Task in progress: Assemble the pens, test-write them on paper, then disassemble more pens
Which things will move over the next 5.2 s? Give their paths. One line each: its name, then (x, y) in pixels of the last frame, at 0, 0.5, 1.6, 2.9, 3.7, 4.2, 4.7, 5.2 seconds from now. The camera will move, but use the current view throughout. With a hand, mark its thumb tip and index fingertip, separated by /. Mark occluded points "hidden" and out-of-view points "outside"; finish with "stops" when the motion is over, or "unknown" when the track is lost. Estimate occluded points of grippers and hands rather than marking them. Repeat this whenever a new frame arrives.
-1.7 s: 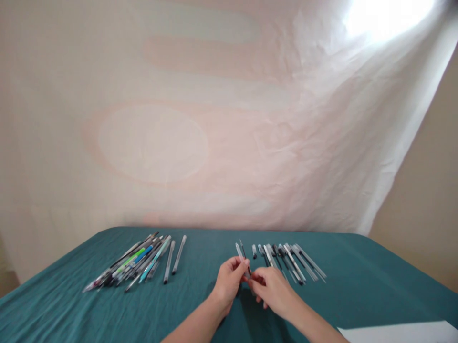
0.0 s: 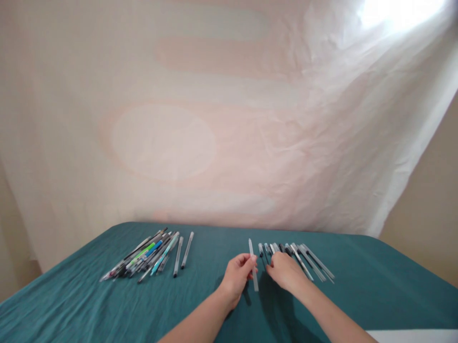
teal pen barrel: (159, 264) (159, 264) (159, 264) (159, 264) hidden hidden (224, 268) (256, 270)
pale teal pen tip section: (174, 239) (174, 239) (174, 239) (174, 239) (174, 239) (177, 239) (232, 232) (245, 247)
clear pen barrel: (253, 265) (254, 264) hidden (271, 260) stops
black ink refill: (266, 259) (267, 262) (274, 264) (268, 263) stops
left hand: (255, 257)/(258, 262) (254, 257)/(257, 264) (279, 297)/(279, 277) (249, 269)/(252, 266) (171, 244)/(170, 244) (174, 245)/(171, 248) (230, 239)/(225, 249) (245, 250)/(250, 251)
right hand: (270, 266)/(274, 274) (264, 264)/(272, 278) (280, 263)/(278, 264) (262, 279)/(258, 283) (254, 293)/(247, 297) (254, 293)/(248, 295) (253, 291)/(247, 293) (258, 270)/(251, 282)

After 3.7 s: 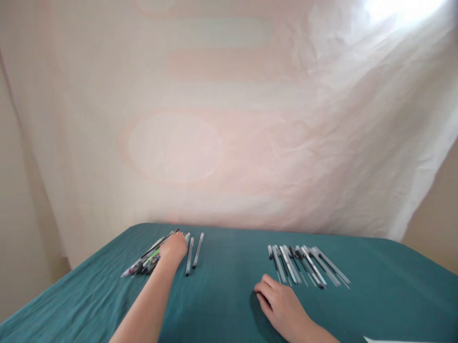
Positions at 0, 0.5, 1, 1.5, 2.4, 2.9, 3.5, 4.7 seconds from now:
teal pen barrel: hidden hidden (233, 266) (265, 270) (267, 271) (268, 272) (273, 278) (268, 273)
pale teal pen tip section: (187, 237) (188, 239) (241, 232) (254, 247) (254, 253) (254, 254) (255, 250) (254, 250)
left hand: (183, 243)/(182, 243) (185, 245)/(183, 247) (238, 239)/(234, 249) (253, 250)/(259, 252) (247, 248)/(251, 246) (247, 249)/(249, 248) (259, 261)/(263, 255) (259, 261)/(259, 257)
right hand: (263, 293)/(257, 297) (263, 293)/(257, 295) (262, 290)/(256, 293) (267, 270)/(260, 282) (270, 269)/(264, 281) stops

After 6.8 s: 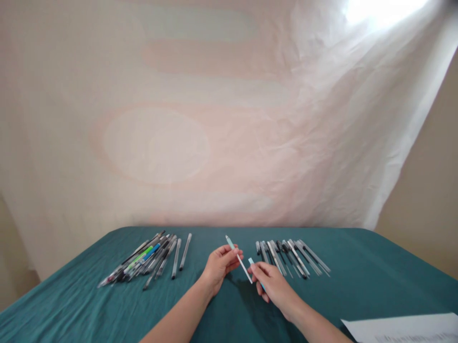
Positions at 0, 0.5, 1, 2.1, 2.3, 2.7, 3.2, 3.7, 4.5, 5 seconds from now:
teal pen barrel: (254, 267) (256, 270) (257, 271) (262, 267) (262, 268) (261, 267) (259, 267) (252, 254) (270, 240) (273, 241)
pale teal pen tip section: (230, 243) (233, 245) (226, 240) (243, 249) (246, 259) (243, 255) (243, 255) (243, 255) (243, 255) (247, 243)
white ink refill: (244, 268) (249, 272) (253, 271) (257, 267) (256, 268) (256, 269) (255, 275) (255, 263) stops
left hand: (237, 251)/(237, 249) (241, 254)/(241, 251) (233, 247)/(231, 242) (246, 263)/(249, 258) (245, 269)/(248, 267) (245, 268)/(249, 267) (243, 267)/(246, 268) (244, 266)/(246, 265) (249, 264)/(246, 263) (252, 247)/(253, 249)
right hand: (252, 266)/(250, 276) (250, 274)/(255, 283) (253, 273)/(255, 281) (257, 270)/(254, 270) (257, 272)/(254, 270) (257, 271)/(255, 271) (255, 269)/(257, 279) (254, 256)/(256, 263) (266, 241)/(271, 249) (270, 241)/(274, 249)

